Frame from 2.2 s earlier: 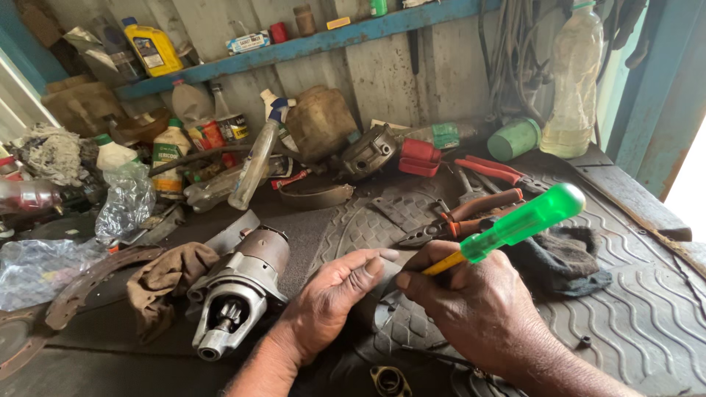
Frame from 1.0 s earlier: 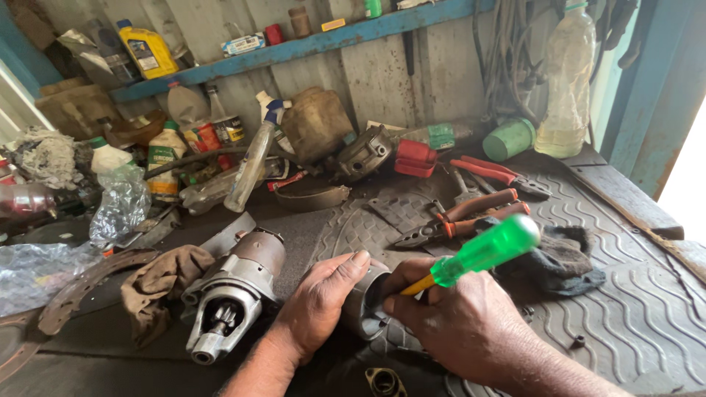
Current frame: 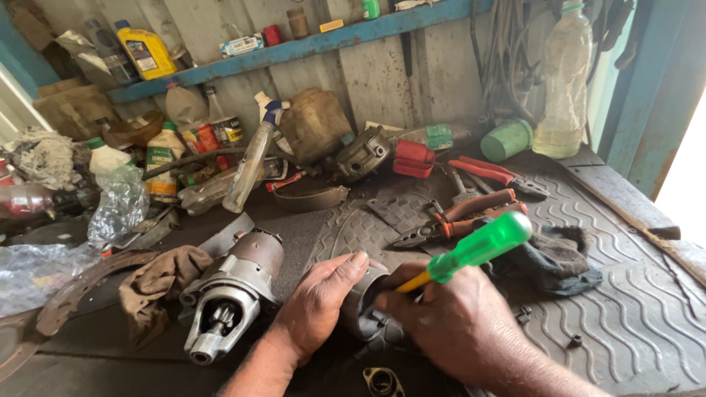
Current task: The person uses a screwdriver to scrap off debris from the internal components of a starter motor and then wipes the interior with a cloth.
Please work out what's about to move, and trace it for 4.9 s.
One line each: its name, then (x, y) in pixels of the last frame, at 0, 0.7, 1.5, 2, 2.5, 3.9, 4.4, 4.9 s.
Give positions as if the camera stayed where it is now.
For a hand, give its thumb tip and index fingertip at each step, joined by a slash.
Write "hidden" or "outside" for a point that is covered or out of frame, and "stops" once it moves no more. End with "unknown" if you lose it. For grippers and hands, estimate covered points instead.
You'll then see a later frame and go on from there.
green-handled screwdriver with yellow shaft: (434, 273) (432, 287) (426, 293) (443, 267) (452, 264) (433, 278) (436, 282) (431, 286)
left hand: (358, 256)/(379, 274) (358, 255)/(382, 278) (358, 256)/(383, 281) (352, 268)/(382, 267) (353, 259)/(371, 276) (344, 257)/(370, 272) stops
right hand: (379, 306)/(388, 295) (385, 324)/(385, 304) (385, 323)/(378, 312) (386, 296)/(389, 286) (395, 300)/(398, 294) (387, 311)/(395, 301) (373, 318)/(381, 304) (376, 315)/(383, 302)

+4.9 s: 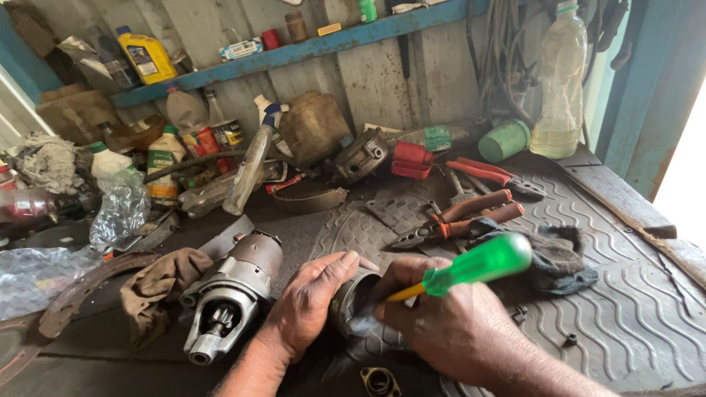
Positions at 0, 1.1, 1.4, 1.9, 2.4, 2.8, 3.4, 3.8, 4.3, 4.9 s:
green-handled screwdriver with yellow shaft: (428, 286) (446, 257) (455, 268) (446, 283) (450, 270) (449, 270) (438, 281) (436, 282) (442, 276) (442, 275)
round metal starter motor end cap: (356, 304) (355, 295) (358, 287) (357, 291) stops
left hand: (344, 258)/(366, 273) (338, 249)/(368, 266) (329, 246)/(358, 250) (341, 246)/(369, 260) (344, 254)/(367, 266) (342, 256)/(364, 265) (344, 262)/(372, 266) (343, 258)/(375, 263) stops
right hand: (374, 314)/(381, 302) (377, 291)/(387, 297) (386, 284)/(394, 271) (377, 296)/(379, 277) (388, 291)/(385, 275) (388, 290)/(384, 274) (379, 301)/(371, 285) (377, 313)/(375, 301) (382, 295)/(375, 284) (379, 297)/(373, 286)

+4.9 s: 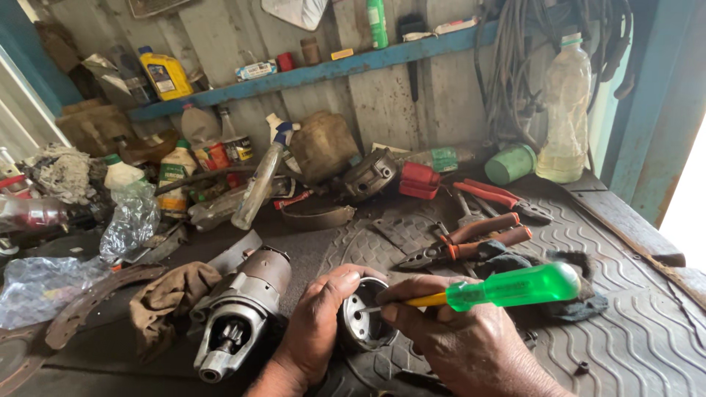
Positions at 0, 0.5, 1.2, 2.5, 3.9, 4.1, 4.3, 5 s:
green-handled screwdriver with yellow shaft: (451, 297) (451, 289) (479, 285) (458, 296) (457, 296) (453, 299) (449, 301) (446, 303)
right hand: (388, 317)/(382, 306) (388, 312)/(390, 303) (397, 291)/(403, 306) (387, 310)/(389, 302) (390, 318)/(388, 307) (388, 316)/(387, 305) (388, 317)/(385, 307) (384, 319)/(382, 307)

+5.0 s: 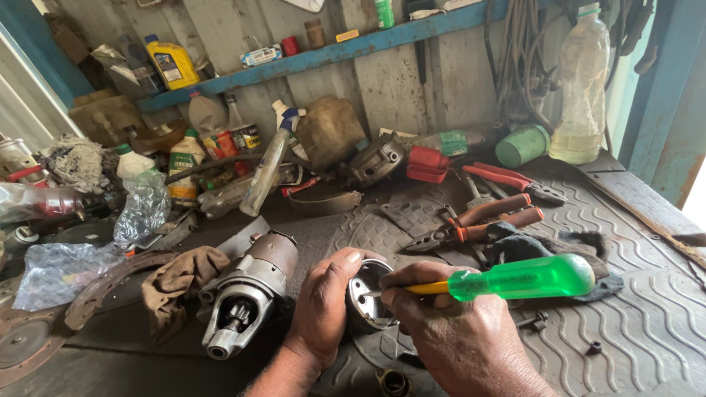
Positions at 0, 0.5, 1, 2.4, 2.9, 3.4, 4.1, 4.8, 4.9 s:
green-handled screwdriver with yellow shaft: (453, 287) (453, 293) (466, 287) (346, 327) stops
round metal starter motor end cap: (373, 296) (372, 296) (371, 296) (363, 294) (372, 295) (360, 288) (358, 289) (354, 289) (350, 291)
dark blue-grey cloth: (557, 265) (557, 265) (557, 265) (557, 265) (508, 239) (371, 283) (361, 281) (365, 283) (358, 283)
left hand: (349, 257)/(381, 266) (348, 260)/(380, 269) (346, 261)/(379, 269) (330, 254)/(368, 260) (342, 257)/(375, 263) (350, 263)/(382, 262) (334, 254)/(363, 260) (327, 252)/(362, 261) (326, 254)/(363, 262)
right hand: (390, 303)/(387, 291) (378, 312)/(368, 300) (391, 306)/(385, 298) (408, 294)/(421, 286) (517, 231)/(534, 229) (375, 344)/(386, 327) (329, 391)/(345, 303) (350, 376)/(360, 315) (346, 387)/(351, 315)

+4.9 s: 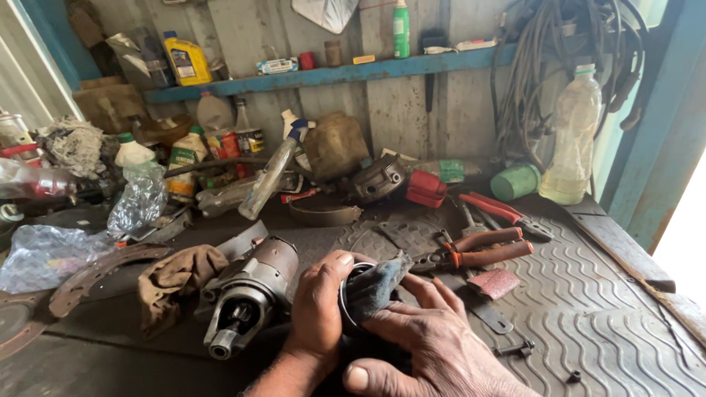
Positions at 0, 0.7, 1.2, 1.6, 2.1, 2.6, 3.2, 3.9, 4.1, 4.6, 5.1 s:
round metal starter motor end cap: (361, 297) (358, 295) (376, 304) (352, 283) (364, 297) (360, 274) (399, 265) (413, 276) (422, 286) (405, 315) (383, 304)
dark blue-grey cloth: (374, 289) (374, 286) (389, 298) (522, 257) (460, 296) (532, 300) stops
left hand: (341, 259)/(374, 270) (339, 260)/(370, 270) (361, 265)/(381, 276) (322, 247)/(352, 252) (346, 258)/(371, 266) (328, 244)/(356, 245) (372, 268)/(379, 241) (400, 278)/(395, 253) (408, 288)/(400, 261) (400, 299)/(403, 288) (371, 278)/(376, 281)
right hand: (358, 385)/(359, 320) (362, 376)/(355, 318) (391, 297)/(381, 292) (564, 206)/(568, 207) (454, 270)/(463, 259) (482, 244)/(484, 215) (416, 280)/(414, 264) (430, 277)/(421, 271) (437, 282)/(426, 273) (420, 298)/(418, 293) (478, 244)/(467, 250)

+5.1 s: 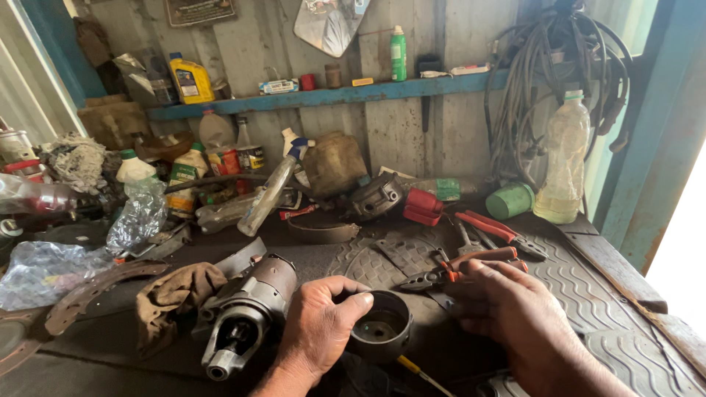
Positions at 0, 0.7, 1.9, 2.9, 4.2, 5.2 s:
green-handled screwdriver with yellow shaft: (399, 360) (399, 360) (399, 360) (399, 360) (402, 327) (404, 295)
round metal starter motor end cap: (378, 325) (399, 326) (356, 290) (345, 288) (357, 303) (363, 330)
dark blue-grey cloth: (491, 325) (491, 325) (482, 317) (530, 273) (551, 310) (551, 310)
left hand: (366, 299)/(371, 302) (378, 288)/(396, 288) (334, 261)/(356, 279) (312, 251)/(339, 273) (344, 264)/(361, 281) (359, 286)/(364, 296)
right hand: (471, 265)/(461, 271) (414, 315)/(409, 316) (493, 315)/(494, 298) (539, 252)/(537, 242) (469, 347)/(458, 342) (399, 302)/(406, 290)

